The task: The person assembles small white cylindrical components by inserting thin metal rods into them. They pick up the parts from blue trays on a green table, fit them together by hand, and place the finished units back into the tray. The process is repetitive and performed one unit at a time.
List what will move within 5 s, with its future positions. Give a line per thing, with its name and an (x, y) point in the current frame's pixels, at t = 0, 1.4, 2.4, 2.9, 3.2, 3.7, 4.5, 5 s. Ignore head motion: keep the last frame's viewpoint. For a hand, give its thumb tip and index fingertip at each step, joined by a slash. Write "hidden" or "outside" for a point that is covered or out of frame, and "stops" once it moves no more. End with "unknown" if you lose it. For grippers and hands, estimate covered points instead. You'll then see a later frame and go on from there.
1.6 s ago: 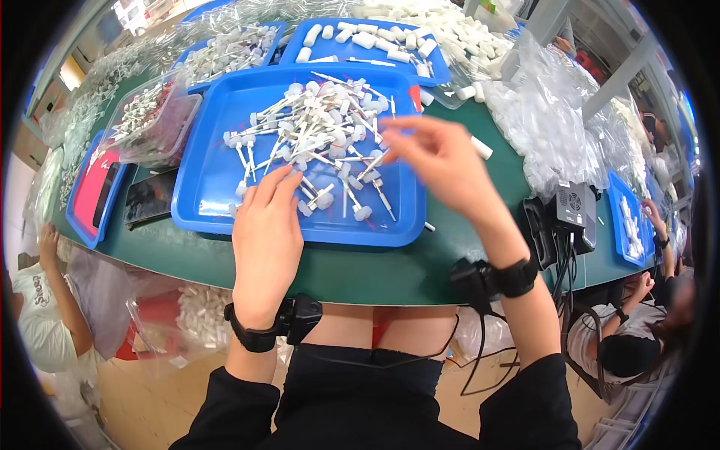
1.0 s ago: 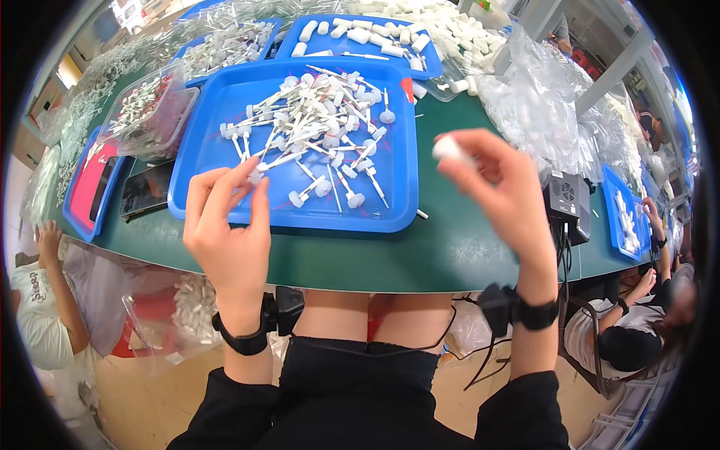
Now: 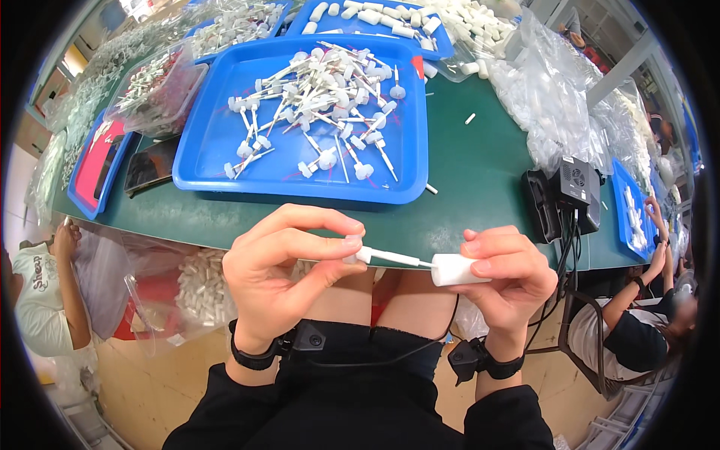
white cylindrical sleeve: (459, 269) (354, 217) (360, 226) (356, 221) (356, 218) (357, 213) (343, 208) (197, 188)
thin rod with grey cap: (385, 256) (341, 233) (345, 235) (340, 230) (340, 227) (340, 220) (325, 211) hidden
left hand: (356, 256)/(355, 242) (347, 250)/(333, 223) (350, 249)/(338, 226) (343, 241)/(334, 219) (343, 239)/(336, 218) (341, 232)/(334, 208) (322, 220)/(321, 195) (193, 205)/(185, 193)
right hand: (443, 282)/(468, 264) (424, 50)/(439, 53) (486, 68)/(483, 46) (463, 56)/(468, 48) (474, 68)/(468, 62) (469, 111)/(461, 97) (469, 189)/(462, 159) (485, 136)/(480, 118)

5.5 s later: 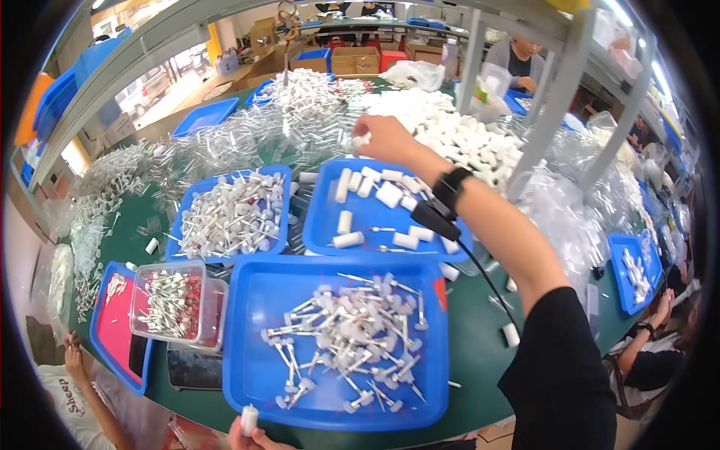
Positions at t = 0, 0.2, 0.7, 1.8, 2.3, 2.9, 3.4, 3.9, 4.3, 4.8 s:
white cylindrical sleeve: (249, 420) (249, 425) (251, 424) (232, 418) hidden hidden hidden hidden hidden hidden
handful of clear plastic tubes: hidden hidden hidden (454, 188) (497, 313) (493, 313) hidden hidden hidden hidden
handful of clear plastic tubes: hidden hidden hidden hidden hidden hidden hidden hidden (292, 142) (465, 214)
left hand: (252, 430)/(237, 424) (251, 437)/(240, 431) (254, 438)/(241, 435) (233, 431)/(211, 425) unknown
right hand: (360, 152)/(356, 135) (314, 155)/(314, 127) (317, 170)/(307, 155) (455, 219)/(451, 205) (491, 327)/(496, 322) (501, 329)/(489, 307) (311, 176)/(313, 143) (304, 178)/(286, 162) (298, 151)/(287, 146) (476, 236)/(449, 222)

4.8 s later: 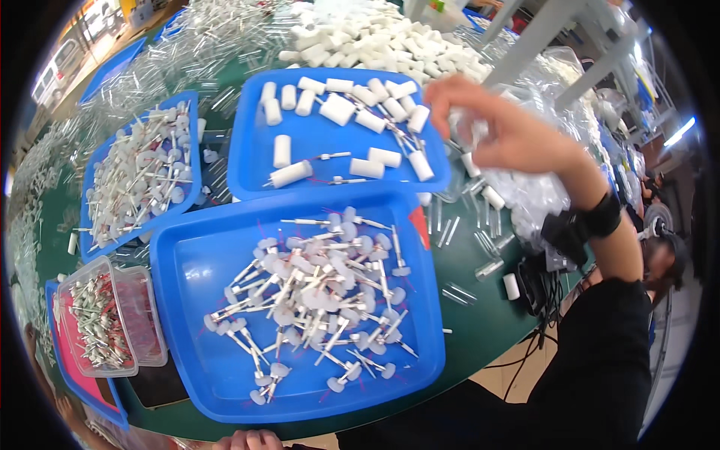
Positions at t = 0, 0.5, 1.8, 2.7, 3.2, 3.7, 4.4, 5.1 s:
white cylindrical sleeve: hidden outside (508, 438) (239, 411) (250, 407) (248, 411) (240, 412) (218, 407)
handful of clear plastic tubes: (466, 127) (472, 197) hidden hidden hidden hidden hidden hidden
handful of clear plastic tubes: hidden hidden hidden hidden hidden hidden (203, 80) (449, 116)
left hand: outside outside outside (249, 420)/(220, 432) (259, 424)/(231, 434) (257, 422)/(230, 433) (248, 420)/(221, 428) (223, 418)/(200, 423)
right hand: (478, 156)/(446, 136) (482, 221)/(462, 190) (341, 137)/(331, 116) (134, 95)/(132, 71) (137, 122)/(145, 99) (151, 116)/(162, 101) (188, 87)/(194, 73) (426, 114)/(423, 109)

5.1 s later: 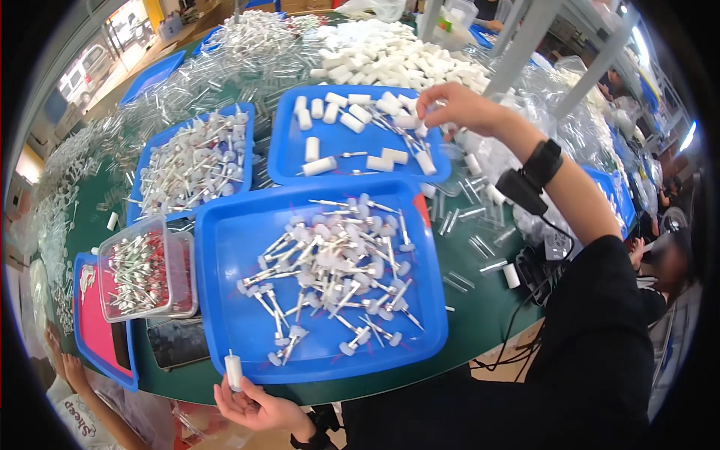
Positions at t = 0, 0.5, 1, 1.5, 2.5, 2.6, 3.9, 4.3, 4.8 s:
white cylindrical sleeve: (234, 371) (228, 366) (230, 373) (234, 379) (229, 372) (228, 373) (545, 371) (503, 384) (441, 396)
handful of clear plastic tubes: (442, 121) (474, 183) hidden hidden hidden hidden hidden hidden hidden
handful of clear plastic tubes: hidden hidden hidden hidden (277, 48) (279, 43) (471, 198) stops
left hand: (237, 382)/(213, 386) (238, 383)/(215, 385) (235, 384)/(212, 388) (240, 388)/(218, 393) (232, 383)/(211, 386) (232, 383)/(211, 387) (527, 381)/(528, 370) (543, 357)/(545, 341) (536, 375)/(538, 354)
right hand: (424, 120)/(422, 117) (467, 160)/(460, 152) (323, 98)/(318, 77) (269, 117)/(255, 86) (281, 54)/(266, 41) (286, 50)/(269, 36) (485, 205)/(469, 168) (485, 203)/(468, 166) (471, 203)/(460, 167)

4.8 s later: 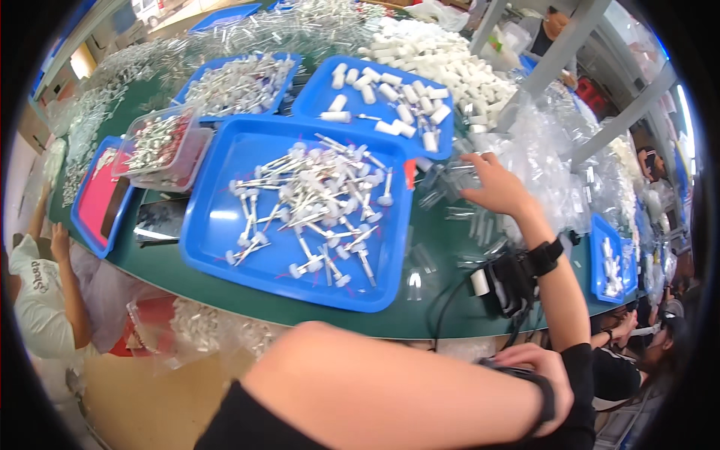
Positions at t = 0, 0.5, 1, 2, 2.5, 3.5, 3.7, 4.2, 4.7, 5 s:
white cylindrical sleeve: (371, 354) (308, 333) (310, 355) (296, 352) (297, 351) (298, 354) (309, 337) (214, 280) (216, 287) (220, 284)
thin rod with grey cap: hidden (296, 328) (306, 344) (296, 341) (297, 340) (298, 343) (302, 328) hidden hidden hidden
white cylindrical sleeve: (479, 282) (479, 282) (479, 282) (479, 282) (479, 282) (492, 156) hidden hidden hidden hidden
handful of white cylinders: hidden hidden hidden hidden hidden hidden hidden (431, 64) (418, 74) (450, 62)
left hand: (481, 384)/(490, 363) (302, 338)/(294, 314) (296, 354)/(311, 332) (284, 347)/(301, 327) (285, 346)/(302, 327) (286, 349)/(306, 327) (294, 335)/(297, 311) (213, 289)/(185, 289) (220, 292)/(188, 296) (223, 290)/(191, 292)
right hand: (467, 193)/(467, 159) (452, 230)/(447, 203) (456, 218)/(454, 198) (461, 302)/(465, 274) (500, 192)/(492, 161) (493, 177)/(502, 165) (479, 169)/(482, 154) (425, 76)/(438, 58) (421, 82)/(421, 67) (448, 69)/(446, 57)

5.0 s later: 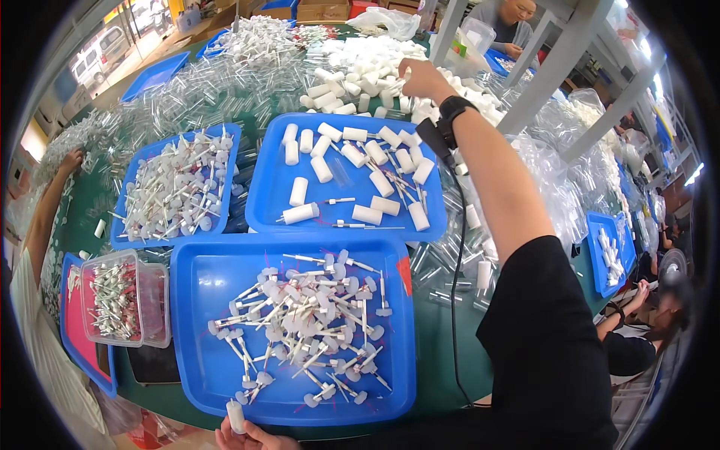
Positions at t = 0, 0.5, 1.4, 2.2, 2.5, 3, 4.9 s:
white cylindrical sleeve: (236, 416) (234, 407) (331, 439) (388, 331) (369, 320) (376, 335) (394, 342)
thin rod with grey cap: hidden hidden hidden (374, 331) (353, 323) (361, 338) (378, 344)
handful of white cylinders: (405, 81) (483, 62) (473, 274) (481, 270) stops
clear plastic tube: hidden hidden hidden hidden (425, 300) (433, 291) (405, 340)
left hand: (242, 423)/(214, 431) (239, 415)/(208, 420) (318, 448)/(311, 434) (370, 349)/(370, 322) (358, 338)/(352, 313) (369, 349)/(363, 321) (371, 356)/(377, 332)
right hand: (405, 90)/(399, 76) (477, 34)/(475, 30) (468, 262)/(467, 234) (400, 342)/(395, 317) (433, 308)/(433, 301) (427, 306)/(434, 281) outside

